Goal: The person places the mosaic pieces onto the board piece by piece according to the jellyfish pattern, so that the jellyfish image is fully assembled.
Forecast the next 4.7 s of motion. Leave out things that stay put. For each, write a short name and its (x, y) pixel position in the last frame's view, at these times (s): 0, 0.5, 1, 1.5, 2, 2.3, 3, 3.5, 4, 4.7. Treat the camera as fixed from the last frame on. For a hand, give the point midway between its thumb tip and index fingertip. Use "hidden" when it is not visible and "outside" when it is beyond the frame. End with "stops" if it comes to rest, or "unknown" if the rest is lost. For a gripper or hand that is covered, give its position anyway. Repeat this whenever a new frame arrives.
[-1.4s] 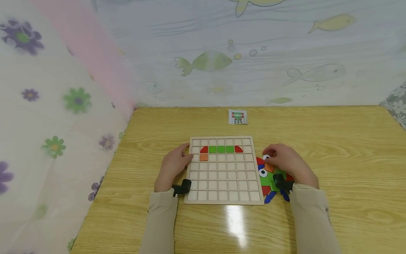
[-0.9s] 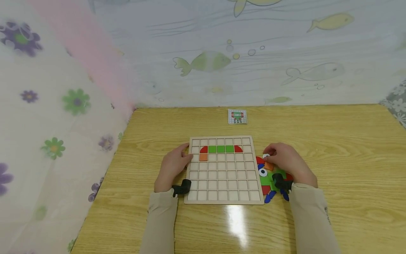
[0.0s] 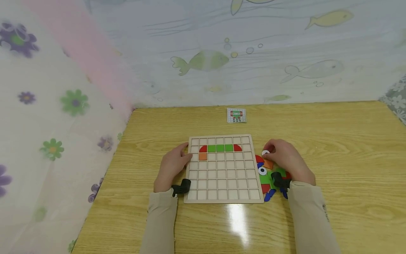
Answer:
white round eye piece: (265, 153) (254, 148) (229, 148) (216, 150) (212, 154) stops
right hand: (261, 154) (248, 147) (227, 146) (213, 149) (208, 154) (208, 156) (208, 156) (218, 149) (237, 152) (255, 167)

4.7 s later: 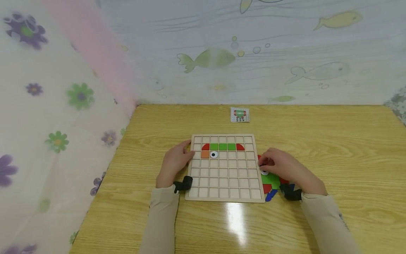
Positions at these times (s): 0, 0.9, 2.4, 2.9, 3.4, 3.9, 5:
white round eye piece: (265, 172) (265, 171) (247, 157) (240, 154) (234, 154) stops
right hand: (257, 167) (262, 172) (244, 158) (236, 152) (231, 152) stops

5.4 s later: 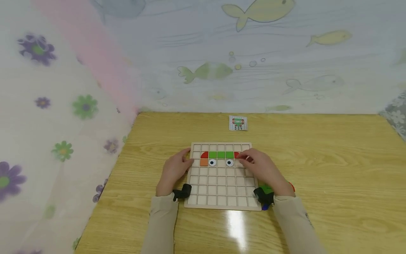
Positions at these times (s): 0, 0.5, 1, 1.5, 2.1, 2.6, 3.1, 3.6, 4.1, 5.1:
orange square tile: hidden hidden (266, 173) (267, 172) (264, 167) (250, 164) (240, 163) stops
right hand: (237, 160) (250, 161) (261, 167) (262, 170) (259, 165) (247, 161) (239, 159) (237, 161) (246, 154) (254, 164)

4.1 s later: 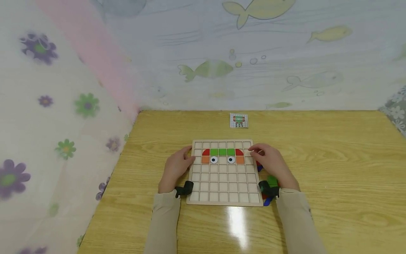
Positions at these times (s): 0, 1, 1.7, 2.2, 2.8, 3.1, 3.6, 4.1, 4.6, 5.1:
red quarter-circle tile: (259, 163) (259, 161) (260, 160) (251, 158) (223, 163) (213, 164) (207, 164) stops
right hand: (248, 152) (256, 161) (256, 162) (246, 157) (219, 164) (211, 165) (204, 165) stops

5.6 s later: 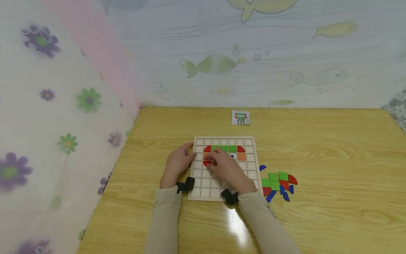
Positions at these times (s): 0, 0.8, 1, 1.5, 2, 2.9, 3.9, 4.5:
green square tile: (284, 176) (284, 176) (284, 176) (284, 176) (284, 176) (281, 175) (263, 164) (235, 163)
right hand: (205, 162) (229, 163) (237, 163) (258, 166) (278, 172) (279, 173) (260, 163) (232, 160)

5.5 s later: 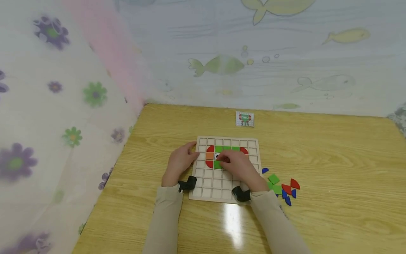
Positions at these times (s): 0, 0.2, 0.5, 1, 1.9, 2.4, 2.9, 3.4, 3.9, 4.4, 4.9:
green square tile: (274, 179) (274, 179) (274, 179) (274, 179) (274, 178) (273, 175) (274, 173) (275, 169) (259, 165) (245, 163) (231, 164)
right hand: (217, 163) (216, 164) (217, 164) (236, 165) (268, 173) (270, 175) (271, 172) (271, 167) (255, 162) (242, 161) (231, 162)

